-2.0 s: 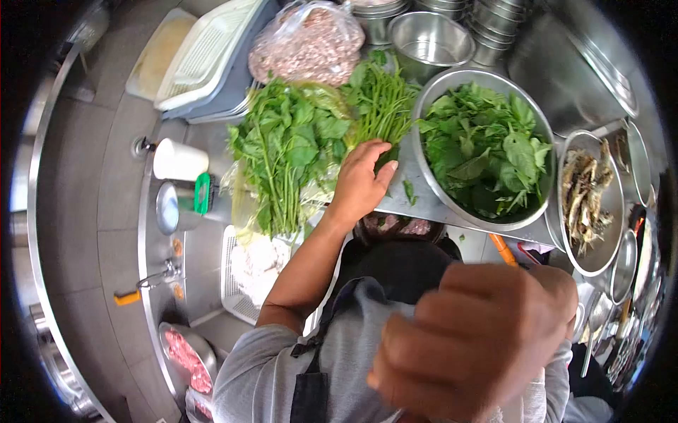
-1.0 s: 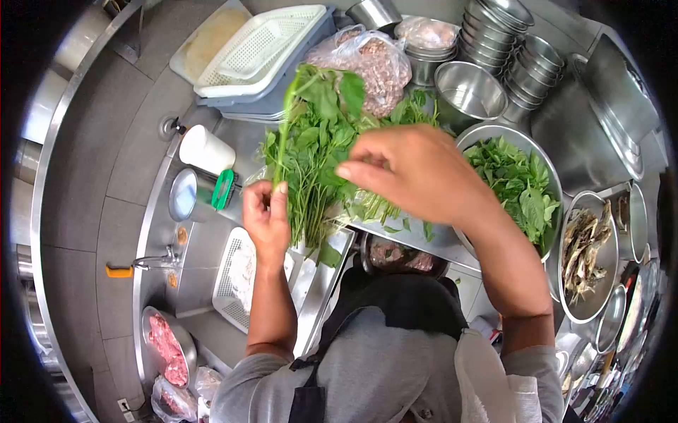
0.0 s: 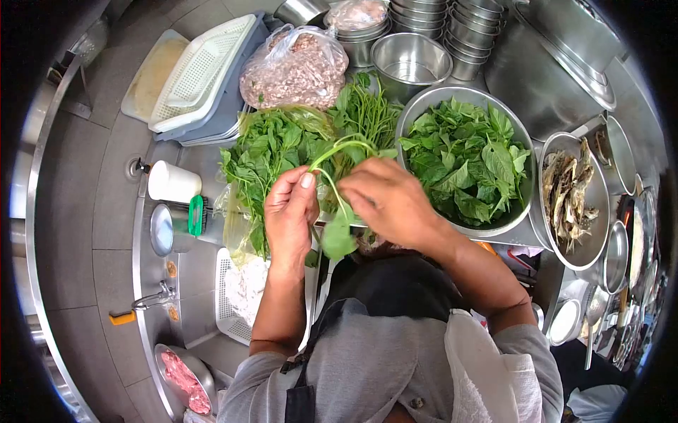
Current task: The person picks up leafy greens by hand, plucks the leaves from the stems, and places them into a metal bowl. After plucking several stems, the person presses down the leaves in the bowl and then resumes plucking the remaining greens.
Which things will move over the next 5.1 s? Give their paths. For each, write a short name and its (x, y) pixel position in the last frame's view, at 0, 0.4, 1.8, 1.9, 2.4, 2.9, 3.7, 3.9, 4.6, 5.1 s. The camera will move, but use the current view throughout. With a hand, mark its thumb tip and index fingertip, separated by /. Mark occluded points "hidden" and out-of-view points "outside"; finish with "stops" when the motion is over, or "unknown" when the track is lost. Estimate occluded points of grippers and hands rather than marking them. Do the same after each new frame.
leafy green stem: (326, 154) (328, 158) (401, 148) (400, 149) (402, 142) (401, 146) (413, 147) (419, 158) hidden hidden
left hand: (304, 176)/(312, 171) (297, 179)/(313, 175) (371, 155)/(385, 163) (372, 155)/(385, 163) (372, 153)/(388, 163) (377, 154)/(390, 163) (396, 162)/(394, 154) (397, 171)/(394, 164) (317, 167)/(308, 157) (262, 196)/(260, 196)
right hand: (355, 192)/(351, 185) (372, 156)/(369, 148) (443, 156)/(432, 155) (442, 159)/(432, 159) (434, 149)/(428, 146) (413, 165)/(410, 161) (425, 172)/(413, 174) (458, 156)/(446, 152) (433, 169)/(434, 143) (353, 131)/(347, 109)

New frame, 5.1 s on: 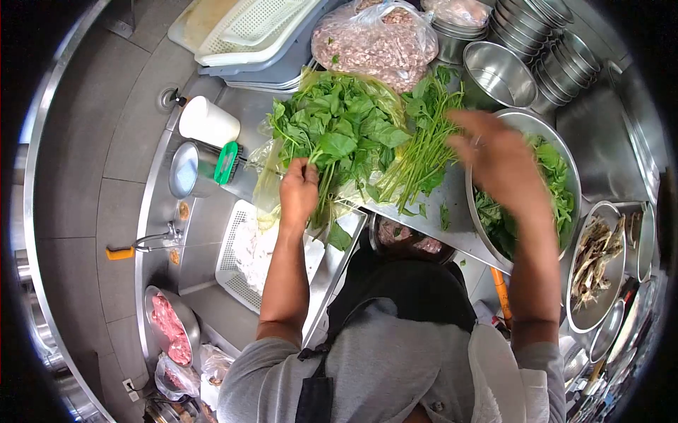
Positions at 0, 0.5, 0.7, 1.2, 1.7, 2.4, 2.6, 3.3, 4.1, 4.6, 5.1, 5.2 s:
small bunch of leafy green stems: (314, 148) (264, 100) (260, 95) (436, 134) (501, 189) (514, 190) (522, 180) (533, 187) (524, 195) (513, 164) (518, 176) (518, 174)
left hand: (313, 166)/(310, 164) (249, 138)/(252, 136) (272, 133)/(273, 132) (426, 168)/(425, 163) (491, 203)/(493, 200) (508, 204)/(510, 198) (519, 193)/(519, 191) (521, 199)/(523, 196) (513, 203)/(512, 202) (494, 184)/(496, 188) (487, 194)/(493, 203) (488, 195)/(495, 207)
right hand: (458, 141)/(456, 114) (341, 194)/(326, 169) (349, 181)/(335, 164) (461, 162)/(458, 145) (556, 210)/(560, 200) (534, 203)/(534, 190) (539, 202)/(550, 176) (548, 199)/(547, 194) (530, 217)/(535, 213) (572, 208)/(582, 197) (580, 191)/(581, 177) (582, 194)/(587, 172)

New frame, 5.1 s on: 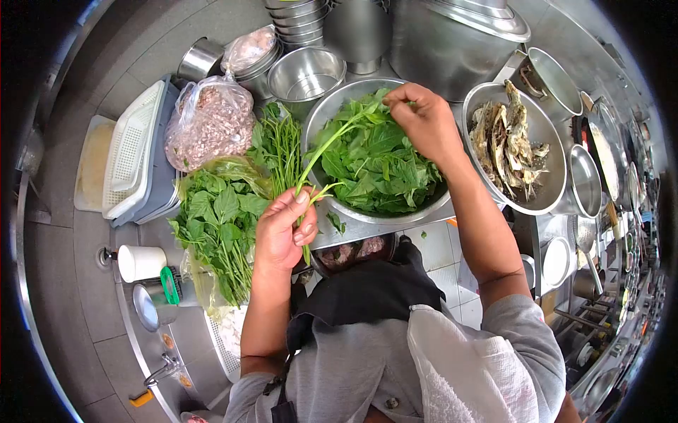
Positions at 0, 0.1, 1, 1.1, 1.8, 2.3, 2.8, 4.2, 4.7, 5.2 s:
small bunch of leafy green stems: (316, 157) (317, 154) (324, 163) (332, 164) (323, 157) (334, 164) (332, 176) hidden hidden hidden
leafy green stem: hidden hidden hidden hidden hidden hidden hidden (186, 220) (158, 212) (240, 167)
left hand: (299, 192)/(314, 194) (302, 192)/(318, 195) (301, 193)/(318, 196) (310, 195)/(326, 199) (315, 184)/(328, 187) (328, 188)/(343, 192) (323, 196)/(336, 200) (188, 249)/(187, 250) (177, 243)/(172, 246) (236, 201)/(243, 195)
right hand: (395, 110)/(387, 98) (388, 112)/(375, 91) (377, 138)/(367, 131) (379, 123)/(371, 120) (369, 140)/(365, 143) (365, 143)/(357, 143) (373, 150)/(369, 149) (241, 257)/(220, 247) (229, 234)/(219, 227) (270, 166)/(261, 157)

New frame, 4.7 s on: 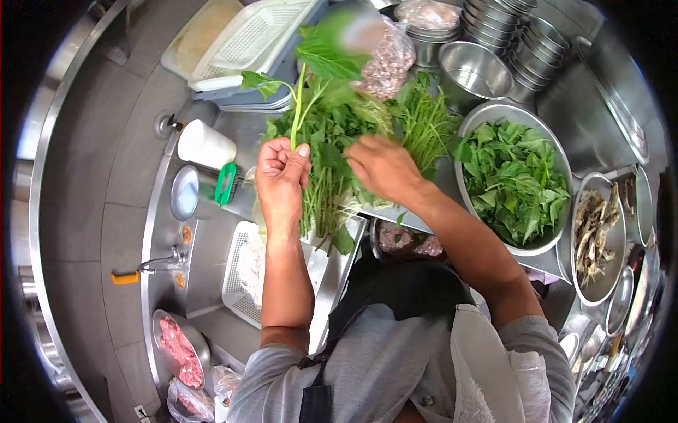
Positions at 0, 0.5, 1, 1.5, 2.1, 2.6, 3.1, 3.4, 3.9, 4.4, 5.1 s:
leafy green stem: (301, 100) (436, 117) (523, 153) (500, 132) (504, 164) (502, 150) (513, 168) (518, 169) (503, 172) (507, 176) (432, 144)
left hand: (303, 145)/(293, 145) (415, 145)/(419, 143) (494, 181)/(500, 183) (473, 169)/(468, 159) (477, 179)/(473, 168) (469, 178)/(466, 169) (476, 190)/(474, 179) (476, 191)/(474, 181) (469, 195)/(467, 185) (472, 187)/(472, 179) (436, 184)/(433, 160)
right hand: (355, 168)/(347, 155) (461, 135)/(463, 122) (535, 165)/(532, 153) (553, 178)/(549, 176) (536, 170)/(536, 160) (561, 184)/(562, 175) (550, 166)/(554, 163) (562, 174)/(566, 164) (557, 167)/(559, 161) (549, 172)/(550, 164) (513, 183)/(512, 161)

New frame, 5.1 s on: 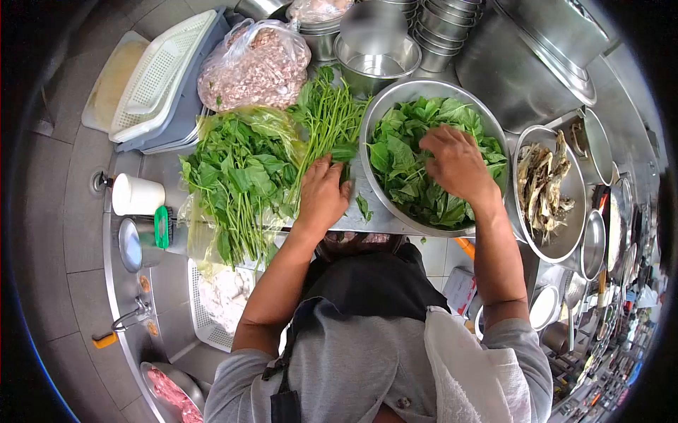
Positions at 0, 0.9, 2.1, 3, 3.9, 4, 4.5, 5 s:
bunch of three leafy green stems: hidden hidden (190, 166) (325, 120) (341, 144) (337, 146) (348, 155) (328, 154)
left hand: (347, 183)/(339, 159) (263, 189)/(256, 180) (196, 185)/(200, 187) (310, 161)/(316, 155) (327, 168)/(337, 165) (325, 170)/(334, 165) (338, 178)/(349, 172) unknown
right hand: (430, 163)/(424, 140) (395, 163)/(385, 138) (234, 192)/(235, 183) (431, 112)/(426, 94) (414, 139)/(414, 128) (414, 138)/(413, 130) (430, 149)/(421, 134) (410, 161)/(400, 155)

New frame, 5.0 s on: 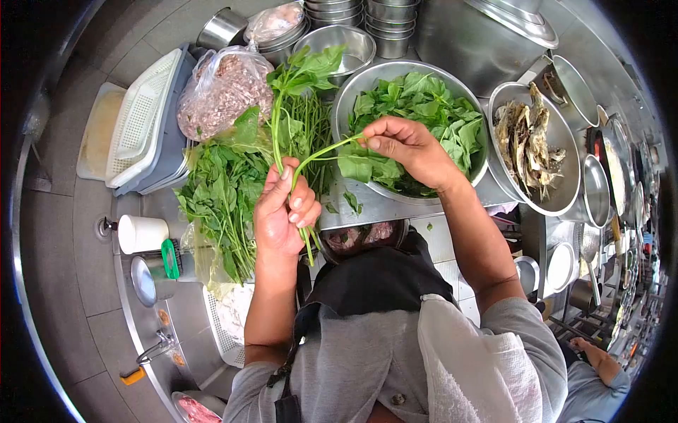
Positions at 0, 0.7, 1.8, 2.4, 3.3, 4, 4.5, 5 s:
bunch of three leafy green stems: (293, 153) (313, 145) (331, 143) (303, 153) (316, 152) (322, 149) (326, 153) (345, 161)
right hand: (371, 141)/(361, 139) (362, 137)/(357, 132) (392, 88)/(389, 78) (380, 110)/(380, 100) (381, 111)/(375, 99) (386, 114)/(378, 108) (422, 109)/(414, 103) (373, 120)/(366, 113)

